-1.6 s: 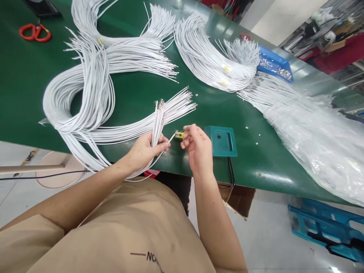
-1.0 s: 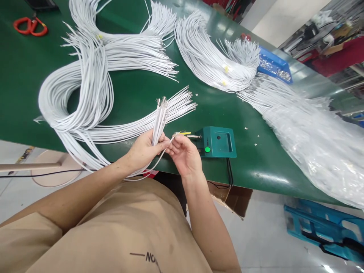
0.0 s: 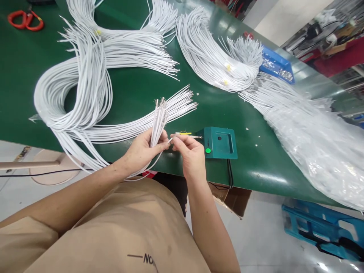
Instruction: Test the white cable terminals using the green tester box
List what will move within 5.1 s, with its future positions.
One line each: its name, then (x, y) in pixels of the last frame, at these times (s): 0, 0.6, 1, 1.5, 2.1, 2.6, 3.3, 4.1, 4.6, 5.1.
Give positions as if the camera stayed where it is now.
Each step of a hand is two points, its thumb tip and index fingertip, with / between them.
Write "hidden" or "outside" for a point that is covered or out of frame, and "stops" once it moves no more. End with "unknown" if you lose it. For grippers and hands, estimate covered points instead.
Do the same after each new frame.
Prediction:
small bunch of white cables with metal terminals: (156, 136) (159, 134) (159, 134) (161, 136) (165, 132) (164, 132) (161, 136) (152, 136) (153, 137) (155, 135)
left hand: (171, 143)/(167, 140) (171, 143)/(173, 127) (171, 142)/(173, 126) (173, 144)/(177, 133) (179, 140)/(177, 131) (178, 140)/(174, 131) (174, 142)/(173, 135) (166, 144)/(162, 142) (169, 148)/(161, 146) (170, 143)/(160, 142)
right hand: (174, 138)/(173, 137) (184, 131)/(176, 131) (177, 135)/(172, 136) (177, 138)/(173, 144) (196, 136)/(192, 139) (194, 134)/(189, 135) (156, 168)/(155, 170) (170, 139)/(171, 143) (188, 131)/(181, 131) (176, 135)/(172, 142)

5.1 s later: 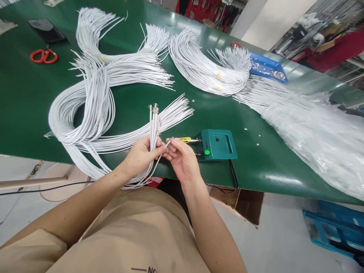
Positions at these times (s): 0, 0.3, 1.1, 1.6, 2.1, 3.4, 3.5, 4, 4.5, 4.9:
small bunch of white cables with metal terminals: (154, 140) (155, 142) (151, 141) (152, 140) (161, 139) (163, 138) (161, 138) (155, 142) stops
left hand: (169, 147)/(160, 147) (170, 149)/(159, 149) (166, 147)/(159, 148) (166, 146)/(159, 146) (173, 146)/(175, 136) (175, 146)/(172, 136) (173, 145)/(171, 135) (166, 145)/(167, 144) (164, 147)/(165, 147) (166, 148)/(159, 148)
right hand: (173, 139)/(170, 146) (177, 131)/(167, 135) (171, 143)/(171, 143) (173, 139)/(169, 140) (181, 141)/(179, 138) (180, 145)/(178, 148) (167, 159)/(165, 162) (153, 182)/(159, 185) (164, 139)/(166, 145) (186, 129)/(179, 133)

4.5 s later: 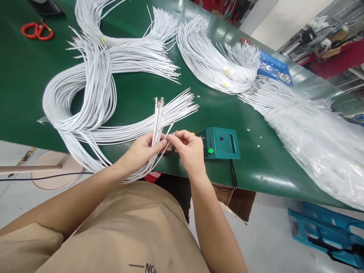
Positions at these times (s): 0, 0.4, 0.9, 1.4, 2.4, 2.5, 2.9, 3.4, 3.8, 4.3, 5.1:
small bunch of white cables with metal terminals: (156, 136) (156, 136) (156, 135) (155, 135) (151, 134) (151, 134) (151, 135) (160, 135) (166, 133) (168, 133) (161, 135)
left hand: (169, 143)/(169, 142) (171, 144)/(163, 143) (169, 143)/(161, 143) (168, 143)/(159, 143) (166, 140)/(156, 141) (166, 140)/(155, 141) (166, 141)/(156, 142) (173, 142)/(178, 133) (179, 141)/(180, 131) (179, 142)/(178, 131) (172, 143)/(173, 138)
right hand: (170, 134)/(171, 140) (194, 125)/(186, 129) (176, 133)/(172, 134) (172, 133)/(170, 131) (170, 139)/(165, 136) (169, 139)/(168, 139) (179, 132)/(174, 133) (177, 137)/(172, 142) (194, 136)/(191, 136) (196, 134)/(191, 138) (163, 162)/(160, 160)

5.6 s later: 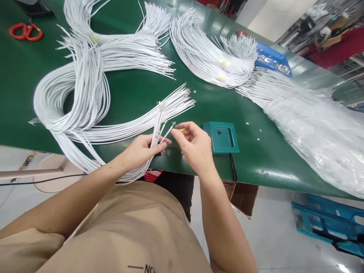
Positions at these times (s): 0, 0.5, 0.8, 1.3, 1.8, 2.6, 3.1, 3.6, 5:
small bunch of white cables with metal terminals: (156, 136) (153, 131) (153, 131) (153, 132) (151, 131) (151, 132) (150, 132) (150, 132) (156, 132)
left hand: (168, 144)/(169, 143) (168, 138)/(168, 130) (168, 140)/(164, 132) (168, 139)/(161, 138) (165, 138)/(158, 137) (166, 138)/(157, 138) (164, 137)/(156, 137) (164, 138)/(156, 137) (169, 138)/(169, 128)
right hand: (171, 131)/(173, 136) (175, 124)/(172, 129) (169, 128)/(172, 130) (175, 127)/(170, 131) (173, 128)/(168, 129) (171, 132)/(169, 131) (173, 128)/(169, 125) (172, 134)/(171, 135) (174, 134)/(168, 140)

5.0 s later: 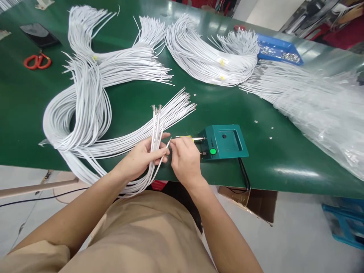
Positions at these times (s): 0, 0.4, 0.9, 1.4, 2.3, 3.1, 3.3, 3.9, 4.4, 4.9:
small bunch of white cables with metal terminals: (155, 143) (165, 139) (165, 139) (165, 140) (155, 148) (147, 156) (145, 156) (144, 159) (145, 156) (157, 147)
left hand: (169, 149)/(169, 138) (178, 145)/(177, 134) (179, 144)/(176, 134) (179, 146)/(175, 136) (166, 154)/(168, 150) (165, 164)/(155, 161) (164, 164)/(151, 162) (162, 166)/(151, 166) (163, 161)/(154, 161) (171, 155)/(173, 142)
right hand: (173, 143)/(169, 149) (192, 139)/(190, 141) (199, 138)/(193, 142) (191, 138)/(188, 137) (151, 192)/(151, 197) (164, 156)/(161, 158) (166, 155)/(161, 158) (160, 149)/(161, 160) (168, 153)/(162, 153) (176, 150)/(171, 153)

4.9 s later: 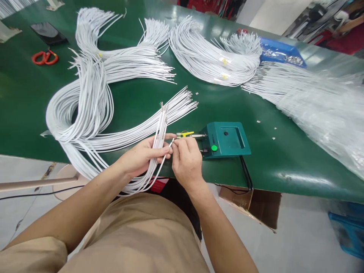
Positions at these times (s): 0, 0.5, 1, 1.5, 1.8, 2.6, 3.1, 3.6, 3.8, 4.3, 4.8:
small bunch of white cables with metal terminals: (158, 141) (163, 138) (163, 139) (165, 137) (166, 136) (160, 137) (157, 149) (151, 150) (150, 151) (148, 151) (150, 155)
left hand: (172, 149)/(175, 137) (175, 144)/(177, 133) (176, 145)/(177, 136) (178, 140)/(178, 131) (179, 141)/(177, 131) (173, 143)/(172, 137) (169, 162)/(170, 153) (168, 160)/(164, 145) (168, 159)/(165, 148) (165, 158)/(164, 142) (166, 162)/(167, 140)
right hand: (176, 145)/(172, 148) (179, 141)/(172, 137) (180, 135)/(177, 139) (196, 137)/(193, 134) (196, 134)/(192, 135) (157, 171)/(156, 173) (170, 146)/(170, 146) (162, 150)/(164, 152) (169, 149)/(165, 152) (170, 151)/(164, 150) (172, 144)/(165, 153)

